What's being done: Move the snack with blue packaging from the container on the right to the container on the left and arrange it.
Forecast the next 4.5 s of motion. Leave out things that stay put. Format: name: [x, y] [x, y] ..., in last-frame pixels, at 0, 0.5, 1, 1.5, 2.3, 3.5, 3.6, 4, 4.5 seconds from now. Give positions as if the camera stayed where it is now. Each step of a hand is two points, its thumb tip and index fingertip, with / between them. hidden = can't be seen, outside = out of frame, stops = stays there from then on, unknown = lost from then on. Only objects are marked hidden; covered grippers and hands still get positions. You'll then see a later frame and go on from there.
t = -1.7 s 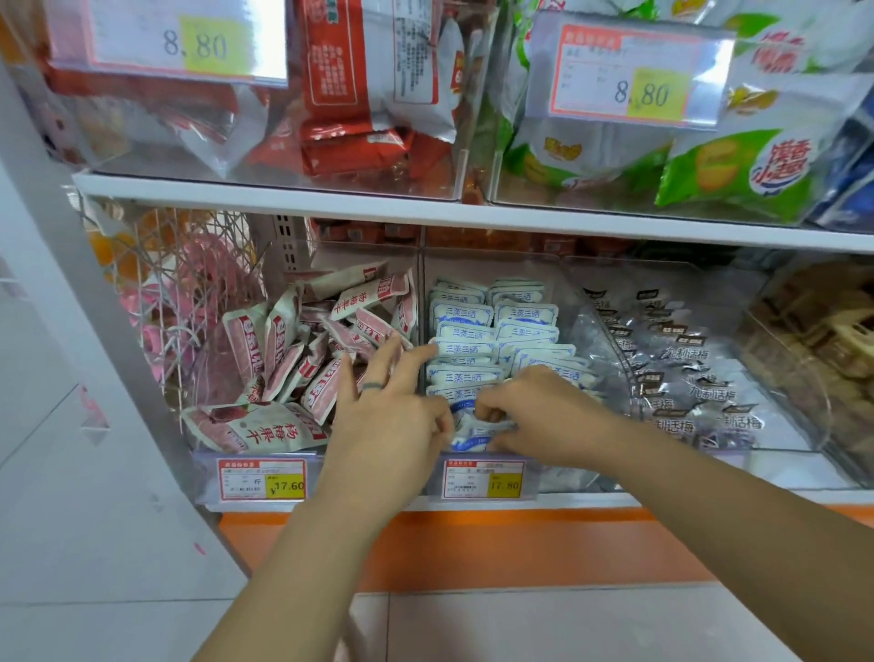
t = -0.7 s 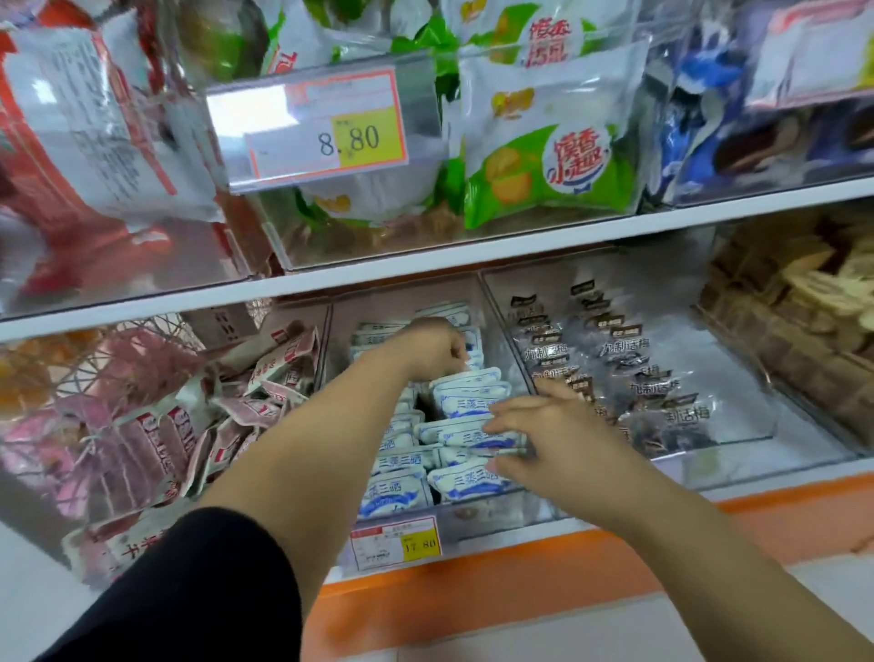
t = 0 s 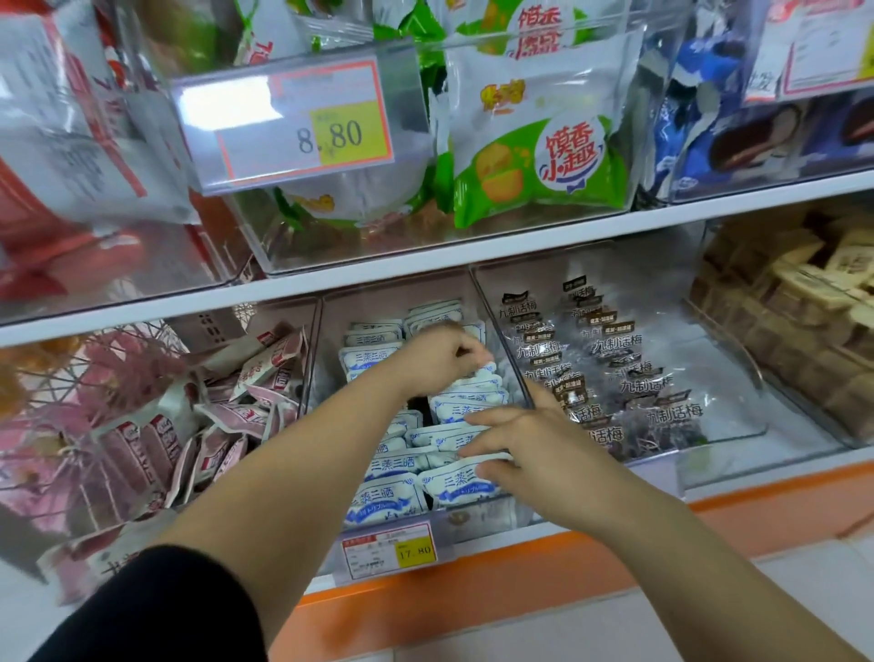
blue and white snack packet: hidden hidden hidden hidden [464, 436] [467, 381] [478, 385] [486, 402] hidden
left hand: [486, 349]/[488, 352] [466, 363]/[457, 340] [452, 328]/[452, 341] [477, 340]/[471, 323] [439, 416]/[448, 416] [472, 414]/[472, 426] [454, 372]/[466, 377] [466, 404]/[469, 404] [472, 359]/[463, 316]
right hand: [468, 453]/[444, 434] [466, 459]/[444, 438] [471, 460]/[448, 436] [469, 457]/[449, 436] [509, 519]/[483, 477] [498, 471]/[457, 442] [495, 466]/[454, 433] [493, 468]/[454, 435] [489, 441]/[475, 412]

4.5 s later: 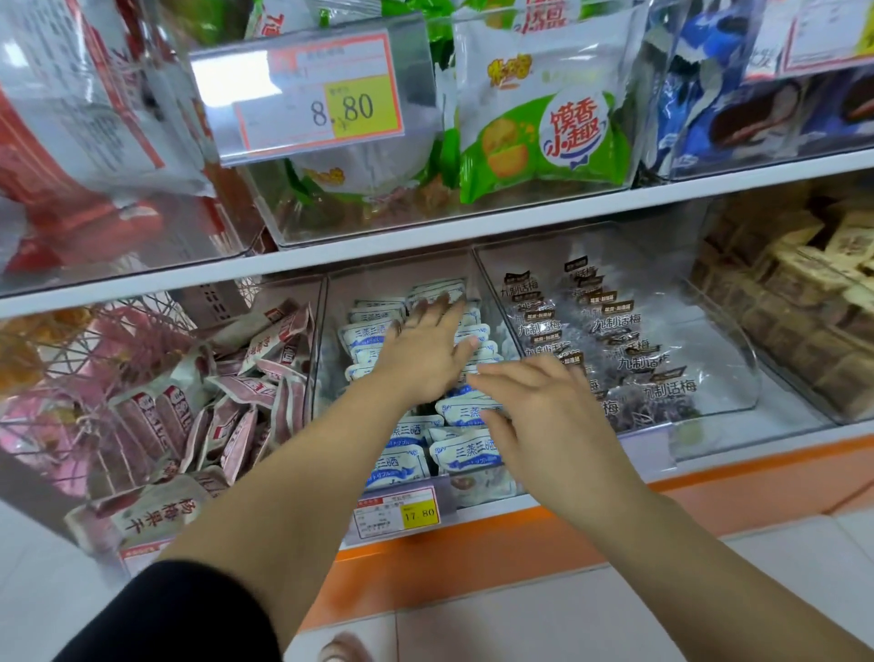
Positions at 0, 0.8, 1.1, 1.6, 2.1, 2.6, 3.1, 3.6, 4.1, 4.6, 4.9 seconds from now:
left hand: [474, 336]/[465, 295] [373, 366]/[381, 327] [318, 451]/[327, 427] [318, 440]/[330, 424] [320, 441]/[331, 424] [320, 437]/[324, 429] [319, 417]/[330, 391] stops
right hand: [490, 413]/[476, 386] [460, 424]/[445, 407] [390, 412]/[376, 402] [348, 430]/[356, 424] [352, 472]/[349, 442] [356, 473]/[333, 461] [342, 393]/[336, 380] [380, 364]/[403, 379] [356, 329]/[354, 303] [358, 301]/[359, 278] [367, 355]/[356, 327]

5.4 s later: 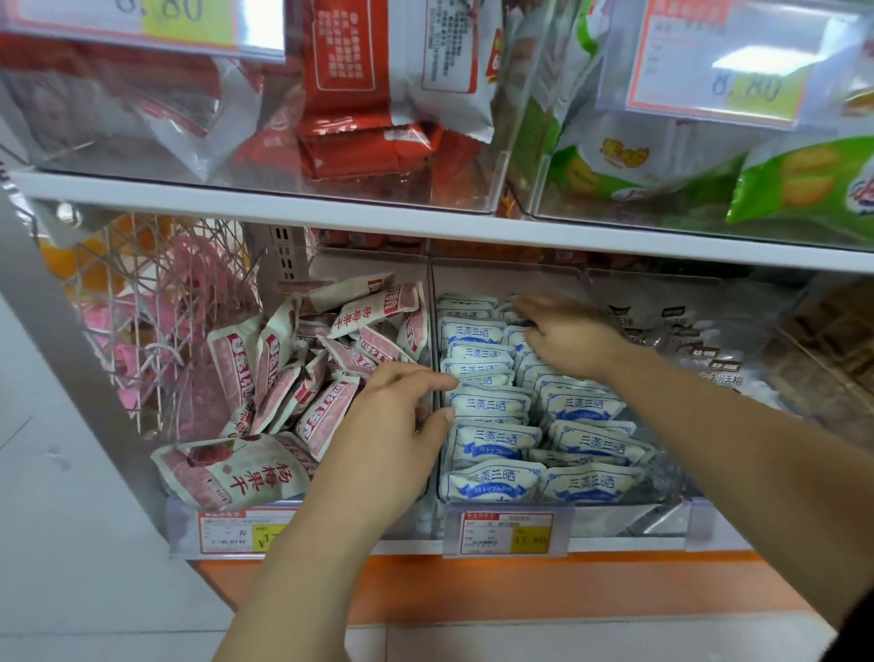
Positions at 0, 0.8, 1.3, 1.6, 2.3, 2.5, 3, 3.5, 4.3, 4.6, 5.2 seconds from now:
right hand: [530, 325]/[517, 313] [451, 358]/[471, 365] [444, 333]/[442, 314] [494, 413]/[482, 414] [462, 380]/[475, 390] [452, 375]/[451, 387] [475, 325]/[472, 341] [437, 339]/[447, 345] [486, 329]/[477, 323] [482, 357]/[493, 358] [473, 321]/[465, 321]

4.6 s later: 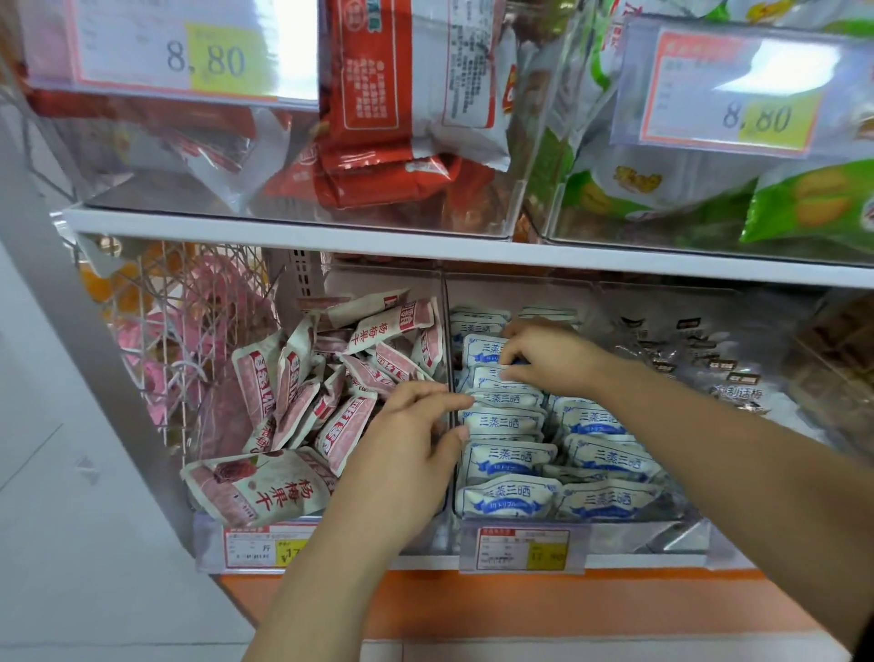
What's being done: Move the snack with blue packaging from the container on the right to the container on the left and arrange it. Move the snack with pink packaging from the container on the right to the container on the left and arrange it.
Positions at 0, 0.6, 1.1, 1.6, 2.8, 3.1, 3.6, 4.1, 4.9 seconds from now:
pink and white dried bayberry packet: [257, 487] [257, 487] [257, 487] [257, 487] [257, 487] [320, 497] [258, 430] [93, 529] [107, 537]
pink and white dried bayberry packet: hidden hidden hidden hidden hidden hidden [243, 510] [280, 484] [255, 434]
left hand: [463, 420]/[477, 391] [464, 420]/[477, 389] [465, 419]/[479, 391] [465, 419]/[479, 390] [449, 430]/[464, 398] [254, 532]/[294, 494] [115, 532]/[200, 525] [10, 552]/[31, 533] [39, 563]/[49, 523]
right hand: [496, 371]/[507, 371] [487, 336]/[480, 335] [483, 322]/[473, 329] [475, 319]/[467, 306] [486, 420]/[476, 399] [308, 541]/[302, 502] [287, 446]/[230, 424] [287, 471]/[276, 441] [298, 382]/[296, 384]

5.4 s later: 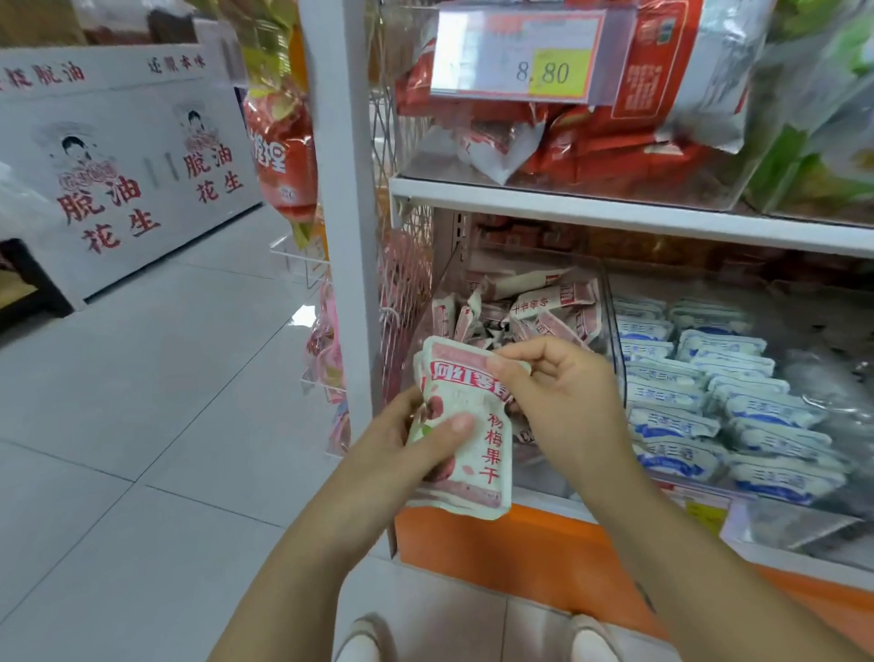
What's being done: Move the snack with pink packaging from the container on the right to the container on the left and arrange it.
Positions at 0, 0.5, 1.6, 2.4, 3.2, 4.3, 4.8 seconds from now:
pink and white dried bayberry packet: [419, 410] [360, 346] [362, 339] [367, 339] [371, 350] [331, 350] [340, 350]
pink and white dried bayberry packet: [467, 426] [404, 356] [405, 352] [409, 356] [413, 367] [378, 369] [385, 366]
pink and white dried bayberry packet: hidden [496, 394] [508, 393] [497, 406] [497, 415] [474, 396] [479, 392]
left hand: [484, 411]/[472, 392] [412, 366]/[391, 330] [413, 362]/[389, 323] [415, 365]/[395, 329] [419, 374]/[401, 339] [385, 376]/[371, 343] [386, 376]/[373, 336]
right hand: [486, 358]/[491, 364] [494, 382]/[472, 375] [511, 367]/[486, 352] [504, 428]/[477, 397] [506, 394]/[501, 399] [484, 401]/[475, 401] [494, 370]/[469, 360]

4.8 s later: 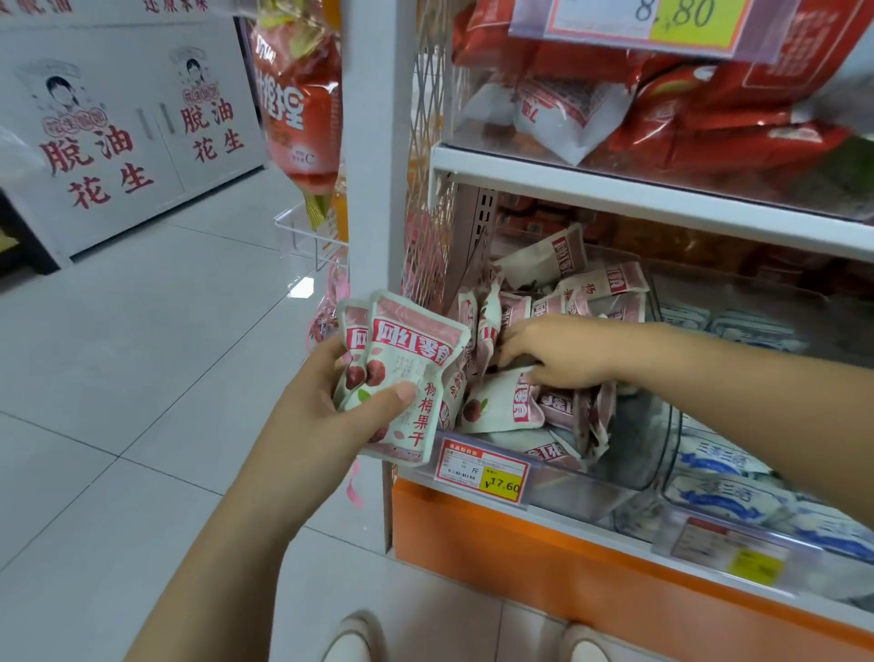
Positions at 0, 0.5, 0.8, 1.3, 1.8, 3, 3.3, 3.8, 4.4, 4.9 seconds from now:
pink and white snack packet: hidden hidden hidden [543, 300] [532, 314] [520, 281] [505, 296] hidden hidden hidden
left hand: [409, 388]/[395, 338] [409, 386]/[394, 338] [419, 378]/[401, 334] [421, 377]/[402, 332] [416, 373]/[396, 328] stops
right hand: [520, 377]/[490, 363] [540, 445]/[486, 386] [510, 386]/[495, 385] [558, 302]/[545, 303] [529, 320]/[514, 284] [546, 261]/[534, 253] [536, 279]/[535, 276] [504, 322]/[493, 316] [532, 319]/[502, 276] [521, 344]/[500, 300]

